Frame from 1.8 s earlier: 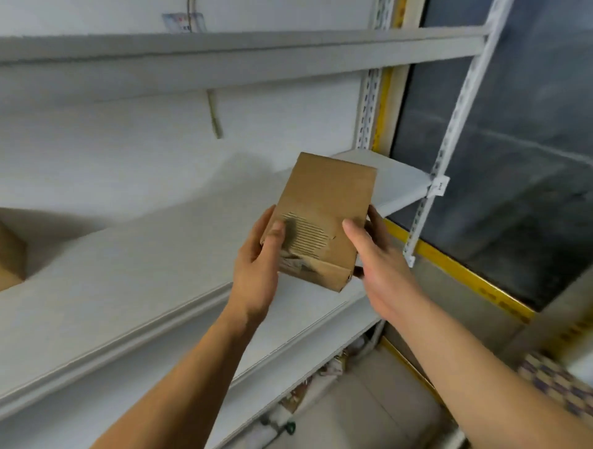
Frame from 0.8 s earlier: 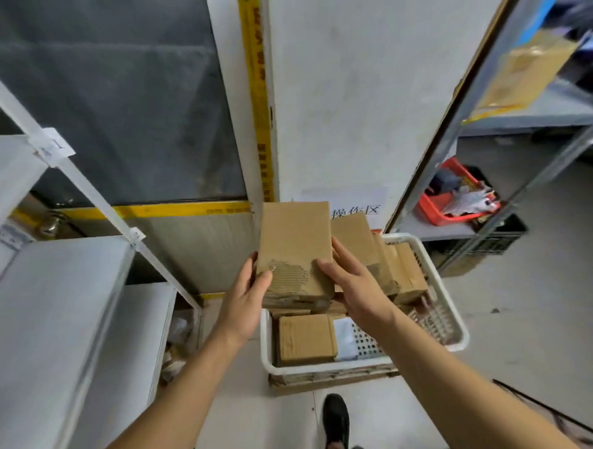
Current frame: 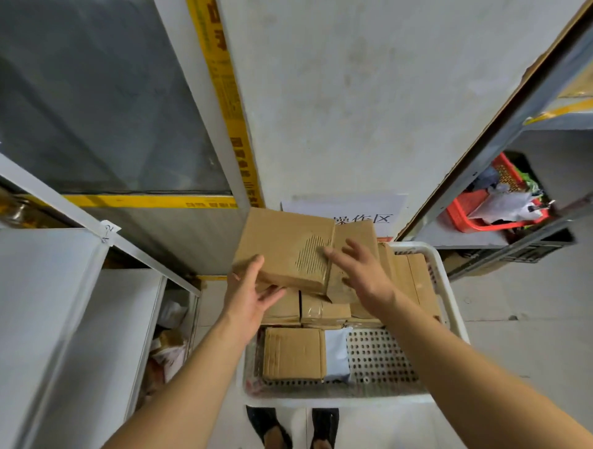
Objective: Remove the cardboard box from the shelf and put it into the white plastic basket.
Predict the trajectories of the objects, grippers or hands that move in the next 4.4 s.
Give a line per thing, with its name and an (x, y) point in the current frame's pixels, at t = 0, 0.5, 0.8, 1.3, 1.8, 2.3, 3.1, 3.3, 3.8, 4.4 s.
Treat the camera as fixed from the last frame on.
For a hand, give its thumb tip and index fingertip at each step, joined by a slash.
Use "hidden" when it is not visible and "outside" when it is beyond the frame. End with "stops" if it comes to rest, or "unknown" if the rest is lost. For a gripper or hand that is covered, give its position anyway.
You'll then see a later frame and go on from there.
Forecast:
left hand: (266, 261)/(257, 259) (272, 253)/(257, 259) (253, 250)/(240, 253) (148, 296)/(134, 285) outside unknown
right hand: (325, 246)/(342, 237) (315, 245)/(312, 236) (308, 255)/(321, 240) (206, 267)/(202, 255) outside unknown

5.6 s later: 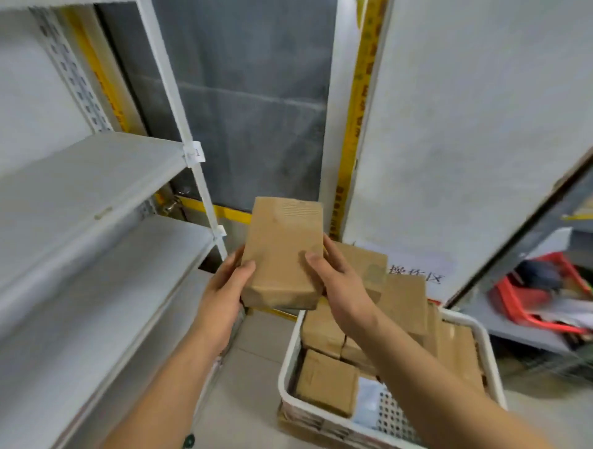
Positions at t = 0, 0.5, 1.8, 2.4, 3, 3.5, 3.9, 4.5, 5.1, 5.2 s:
brown cardboard box with a scuffed corner: (284, 252) (424, 284) (410, 303) stops
left hand: (252, 262)/(251, 246) (397, 286)/(402, 274) (384, 264)/(377, 256) (122, 279)/(110, 269) outside unknown
right hand: (305, 250)/(318, 229) (448, 291)/(451, 273) (418, 267)/(413, 255) (182, 255)/(169, 242) outside unknown

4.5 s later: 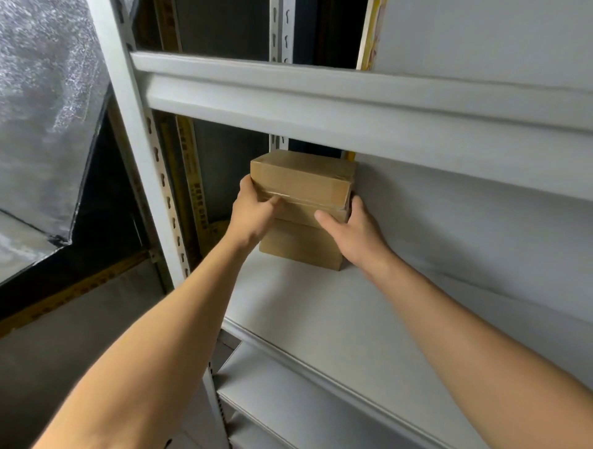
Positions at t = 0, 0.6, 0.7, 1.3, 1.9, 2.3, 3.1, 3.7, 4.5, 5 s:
taped cardboard box with an A-1 label: (302, 187) (440, 278) (481, 318) outside hidden hidden hidden hidden hidden hidden
left hand: (286, 193)/(260, 173) (377, 267)/(362, 278) (416, 287)/(392, 283) outside unknown
right hand: (313, 213)/(338, 200) (508, 280)/(505, 299) (570, 308)/(546, 315) outside unknown

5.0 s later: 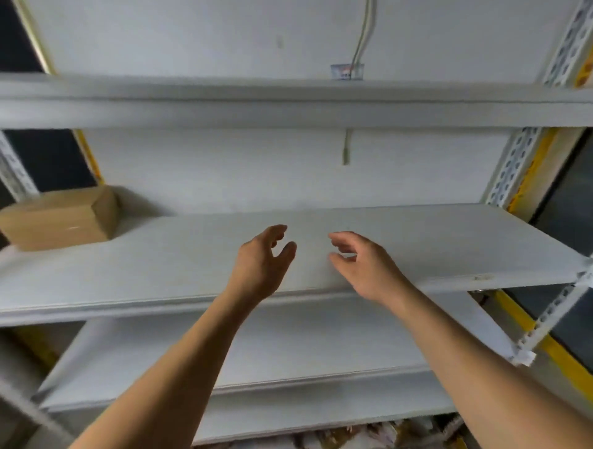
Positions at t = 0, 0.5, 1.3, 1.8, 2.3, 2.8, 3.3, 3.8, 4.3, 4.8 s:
brown cardboard box with a ribbed torn strip: (60, 218) (60, 218) (48, 212) (57, 206) (187, 217) (329, 222) (438, 277) outside hidden hidden
left hand: (294, 243)/(285, 227) (141, 236)/(124, 228) (19, 207)/outside (29, 208)/(9, 216) (149, 211)/(139, 214) (290, 207)/(273, 196) (412, 272)/(413, 262) outside outside unknown
right hand: (331, 256)/(330, 236) (188, 234)/(185, 220) (55, 212)/(91, 201) (73, 202)/(101, 201) (222, 201)/(225, 197) (382, 209)/(375, 205) (493, 284)/(551, 300) outside unknown

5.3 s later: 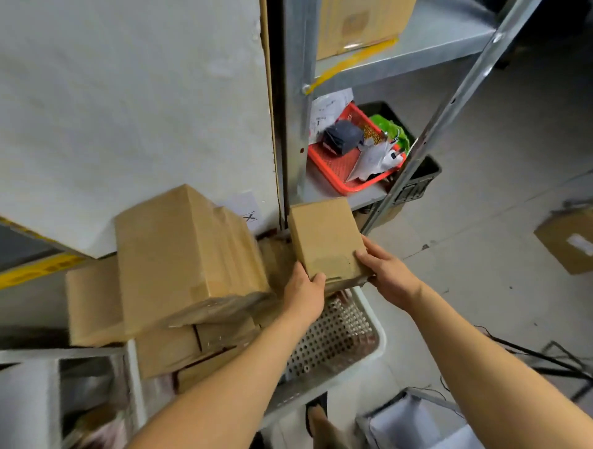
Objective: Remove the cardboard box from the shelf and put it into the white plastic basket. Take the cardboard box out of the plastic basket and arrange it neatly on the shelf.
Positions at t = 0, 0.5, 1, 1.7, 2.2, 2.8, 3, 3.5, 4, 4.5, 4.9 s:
taped cardboard box with an A-1 label: (165, 259) (165, 259) (165, 259) (165, 259) (166, 261) (125, 256) (109, 263) (42, 310) (96, 292) (44, 309) outside
brown cardboard box with a ribbed torn strip: (327, 243) (320, 245) (315, 250) (186, 405) stops
left hand: (319, 269)/(304, 265) (310, 277)/(304, 277) (309, 272)/(298, 267) (145, 266)/(138, 224) (126, 283)/(131, 278) (55, 318)/(41, 277) (51, 332)/(4, 281) (54, 404)/outside outside outside outside
right hand: (356, 253)/(353, 237) (339, 255)/(341, 239) (344, 255)/(344, 243) (250, 275)/(251, 256) (173, 272)/(198, 242) (160, 307)/(166, 260) (151, 314)/(150, 269) (33, 368)/(76, 299) (126, 320)/(136, 272) (73, 327)/(69, 287) outside

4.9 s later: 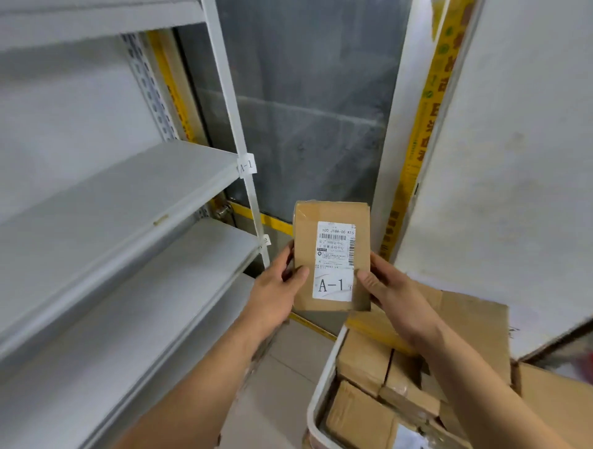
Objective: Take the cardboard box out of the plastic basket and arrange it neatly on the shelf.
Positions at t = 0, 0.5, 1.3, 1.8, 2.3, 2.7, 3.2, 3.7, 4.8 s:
taped cardboard box with an A-1 label: (332, 256) (160, 201) (123, 156) (142, 129) (147, 120) (148, 120) (145, 121) (145, 121) hidden
left hand: (309, 266)/(301, 237) (110, 224)/(101, 191) (109, 179)/(80, 149) (136, 145)/(109, 119) (141, 136)/(114, 113) (141, 136)/(115, 112) (136, 139)/(122, 135) (127, 173)/(126, 165) (367, 289)/(359, 268)
right hand: (363, 272)/(360, 248) (180, 213)/(187, 185) (148, 158)/(142, 140) (167, 134)/(163, 121) (170, 126)/(166, 115) (171, 125)/(167, 114) (169, 137)/(173, 125) (168, 179)/(172, 165) (394, 315)/(406, 299)

